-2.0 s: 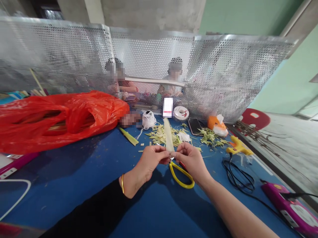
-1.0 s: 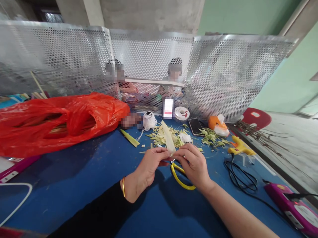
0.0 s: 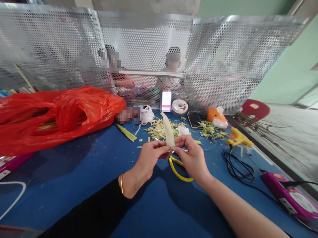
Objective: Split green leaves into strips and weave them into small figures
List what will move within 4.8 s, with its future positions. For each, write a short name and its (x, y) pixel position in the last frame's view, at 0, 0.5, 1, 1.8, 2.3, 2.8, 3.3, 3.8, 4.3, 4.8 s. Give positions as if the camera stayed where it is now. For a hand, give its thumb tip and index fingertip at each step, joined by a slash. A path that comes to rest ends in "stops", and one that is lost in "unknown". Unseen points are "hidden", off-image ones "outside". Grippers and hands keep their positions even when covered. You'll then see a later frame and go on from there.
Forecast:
right hand: (174, 146)/(176, 144) (174, 147)/(177, 141) (173, 147)/(178, 143) (209, 122)/(206, 131) (173, 148)/(171, 148) (174, 146)/(173, 149) (173, 145)/(172, 151) stops

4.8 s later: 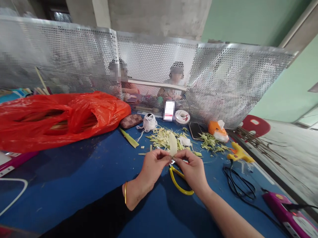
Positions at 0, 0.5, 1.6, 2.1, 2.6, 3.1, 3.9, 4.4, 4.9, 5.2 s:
right hand: (175, 157)/(175, 160) (175, 156)/(181, 151) (175, 157)/(176, 161) (175, 155)/(181, 151) (176, 156)/(177, 155) (177, 156)/(176, 160) (176, 155)/(182, 153) (176, 157)/(174, 160) (175, 157)/(175, 160) (175, 156)/(176, 158)

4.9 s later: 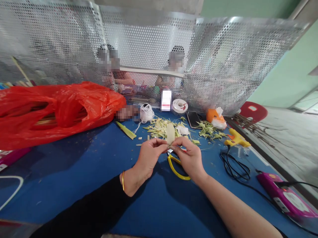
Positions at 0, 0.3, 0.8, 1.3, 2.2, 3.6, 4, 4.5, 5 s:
pale green leaf strip: (170, 135) (171, 136) (173, 137) (168, 138) (175, 140) (172, 141) (167, 135) (169, 137) (167, 138)
right hand: (172, 146)/(172, 149) (172, 145)/(173, 147) (172, 144)/(178, 142) (173, 145)/(172, 147) (173, 144)/(178, 140) (170, 146)/(175, 143) (171, 146)/(172, 146) (173, 146)/(170, 148) (172, 145)/(170, 149)

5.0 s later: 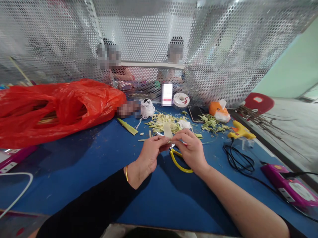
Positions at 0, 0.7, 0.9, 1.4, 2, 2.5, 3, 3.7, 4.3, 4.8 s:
pale green leaf strip: (168, 132) (174, 136) (177, 134) (173, 136) (175, 134) (176, 135) (157, 118) (157, 120) (150, 117) (148, 119)
scissors with yellow and red handles: (174, 152) (174, 152) (174, 152) (174, 152) (174, 152) (174, 152) (176, 149) (182, 145) (180, 142) (179, 143)
left hand: (172, 139)/(169, 141) (173, 139)/(173, 137) (173, 139)/(172, 137) (175, 138)/(172, 139) (172, 138)/(171, 139) (172, 139)/(169, 139) (156, 124)/(154, 123) (154, 126)/(154, 125) (148, 123)/(148, 122) (150, 123)/(148, 122)
right hand: (174, 139)/(172, 143) (174, 138)/(177, 134) (172, 139)/(174, 136) (175, 140)/(176, 134) (172, 137)/(174, 136) (170, 141)/(173, 137) (180, 148)/(180, 145) (185, 153)/(177, 138) (175, 155)/(174, 137) (174, 154)/(173, 139)

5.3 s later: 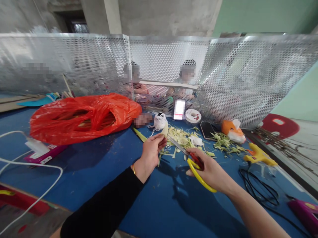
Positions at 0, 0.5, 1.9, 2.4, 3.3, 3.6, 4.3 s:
pale green leaf strip: (164, 132) (169, 135) (175, 133) (164, 133) (166, 138) (177, 146) (182, 156)
left hand: (164, 136)/(163, 135) (168, 139)/(167, 138) (170, 139)/(168, 137) (163, 133)/(162, 131) (165, 133)/(163, 133) (178, 143)/(176, 144) (183, 154)/(180, 152)
right hand: (187, 171)/(186, 153) (185, 166)/(185, 153) (185, 164)/(182, 156) (190, 160)/(191, 151) (172, 151)/(172, 152) (168, 136)/(169, 140) (186, 165)/(184, 165)

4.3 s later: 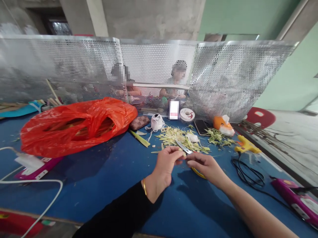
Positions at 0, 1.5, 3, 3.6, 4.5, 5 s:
pale green leaf strip: (183, 154) (140, 138) (146, 140) (147, 141) (150, 143) (149, 142)
white string: (150, 136) (150, 137) (181, 128) (192, 124) (177, 122) (171, 121)
left hand: (184, 152)/(181, 151) (138, 138)/(139, 136) (144, 140)/(144, 138) (145, 140)/(145, 139) (149, 142)/(148, 140) (149, 143)/(149, 141)
right hand: (187, 161)/(185, 162) (154, 136)/(152, 137) (183, 127)/(185, 129) (193, 128)/(194, 128) (166, 128)/(165, 129) (170, 118)/(171, 119)

